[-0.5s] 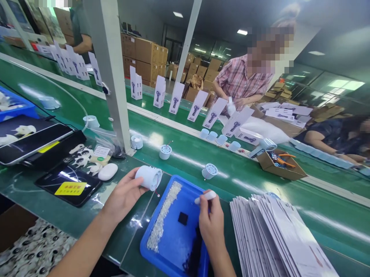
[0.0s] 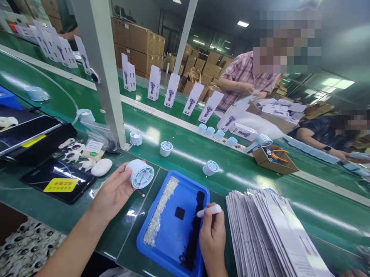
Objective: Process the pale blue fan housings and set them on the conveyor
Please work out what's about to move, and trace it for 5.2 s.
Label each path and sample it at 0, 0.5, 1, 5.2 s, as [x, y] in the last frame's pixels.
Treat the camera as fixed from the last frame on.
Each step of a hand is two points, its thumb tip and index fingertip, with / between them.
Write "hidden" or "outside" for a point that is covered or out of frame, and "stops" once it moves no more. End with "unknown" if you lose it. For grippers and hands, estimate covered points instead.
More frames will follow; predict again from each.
pale blue fan housing: [140, 174] [146, 181] [148, 185] hidden
white pen-shaped tool: [210, 210] [210, 208] [209, 208] [192, 194]
left hand: [134, 166]/[138, 162] [142, 174]/[143, 169] [144, 178]/[146, 174] unknown
right hand: [208, 210]/[206, 207] [207, 207]/[205, 206] [205, 207]/[203, 205] [189, 194]/[190, 191]

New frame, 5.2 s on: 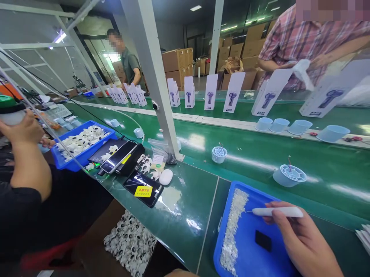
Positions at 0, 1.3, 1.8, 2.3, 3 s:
pale blue fan housing: hidden hidden [214, 242] [212, 221] [234, 213]
white pen-shaped tool: [276, 212] [327, 243] [323, 242] [310, 237] hidden
right hand: [271, 211]/[270, 206] [327, 242]/[309, 233] [321, 243]/[307, 234] [305, 237]/[296, 228] unknown

